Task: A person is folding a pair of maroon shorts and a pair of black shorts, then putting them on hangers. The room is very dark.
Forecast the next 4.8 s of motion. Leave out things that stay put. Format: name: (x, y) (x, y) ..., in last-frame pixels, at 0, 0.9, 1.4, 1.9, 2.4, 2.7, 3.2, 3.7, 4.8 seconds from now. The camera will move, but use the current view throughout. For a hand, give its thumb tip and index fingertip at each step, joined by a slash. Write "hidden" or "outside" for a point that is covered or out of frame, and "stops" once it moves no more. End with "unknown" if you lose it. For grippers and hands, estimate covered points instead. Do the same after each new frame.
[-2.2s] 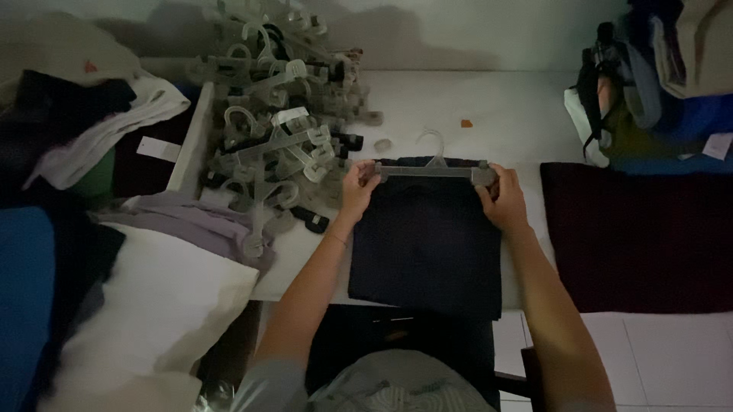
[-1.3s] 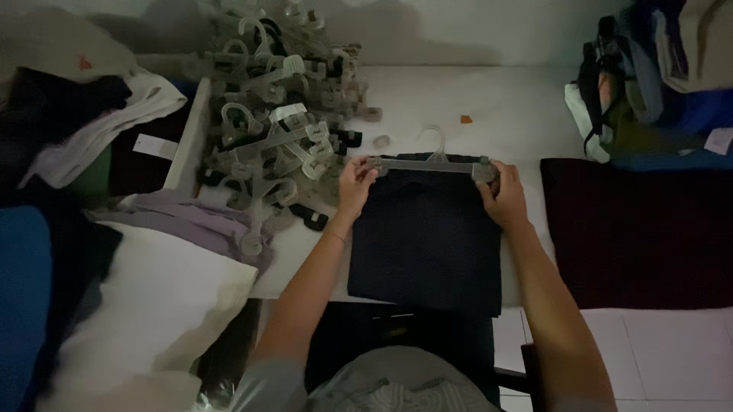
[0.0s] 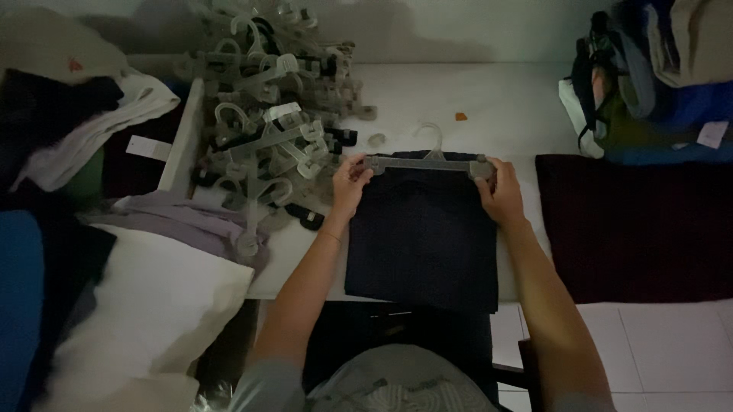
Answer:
right hand: (476, 175)/(489, 158) (475, 175)/(489, 157) (476, 175)/(490, 156) (476, 175)/(488, 157) (474, 177)/(488, 157) (478, 174)/(488, 158) (478, 175)/(488, 171) (389, 171)/(394, 150) (387, 164)/(391, 163)

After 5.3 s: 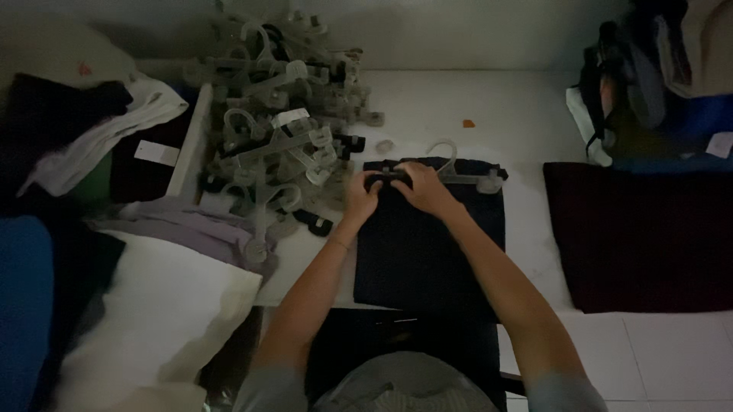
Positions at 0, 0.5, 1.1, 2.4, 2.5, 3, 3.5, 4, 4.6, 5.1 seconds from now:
right hand: (390, 180)/(393, 170) (483, 194)/(479, 163) (493, 206)/(481, 179) (483, 189)/(485, 184) (483, 190)/(485, 185) (483, 191)/(486, 186) (483, 189)/(487, 186) (484, 185)/(489, 185) stops

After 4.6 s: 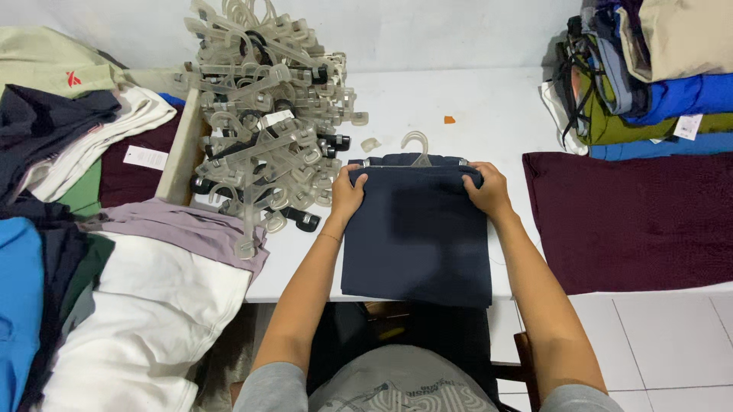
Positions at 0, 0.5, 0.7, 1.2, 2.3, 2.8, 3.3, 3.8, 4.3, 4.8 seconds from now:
small clear plastic clip: (370, 144) (370, 144) (370, 144) (370, 144) (362, 133) (371, 176) (368, 188) (369, 177) stops
right hand: (466, 175)/(472, 178) (465, 175)/(471, 176) (465, 175)/(471, 175) (467, 171)/(477, 165) (366, 142)/(365, 136) (377, 179)/(374, 168) (377, 190)/(370, 184) (379, 181)/(373, 173) (376, 178)/(375, 174) (377, 185)/(374, 174)

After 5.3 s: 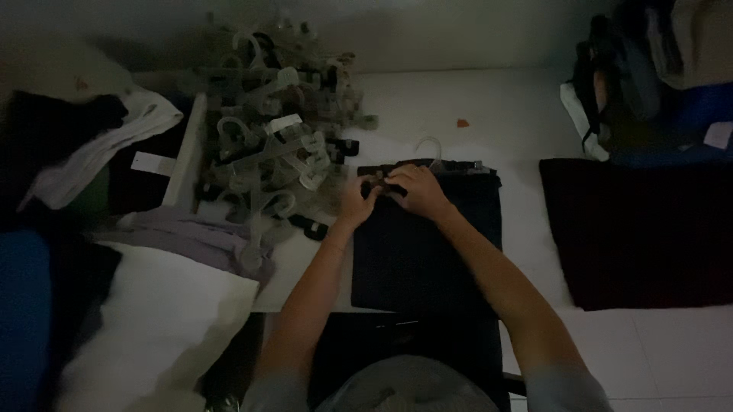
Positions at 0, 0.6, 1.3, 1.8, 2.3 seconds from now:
right hand: (389, 193)/(386, 182) (385, 192)/(385, 180) (386, 196)/(376, 170) (388, 196)/(380, 172) (388, 196)/(380, 175)

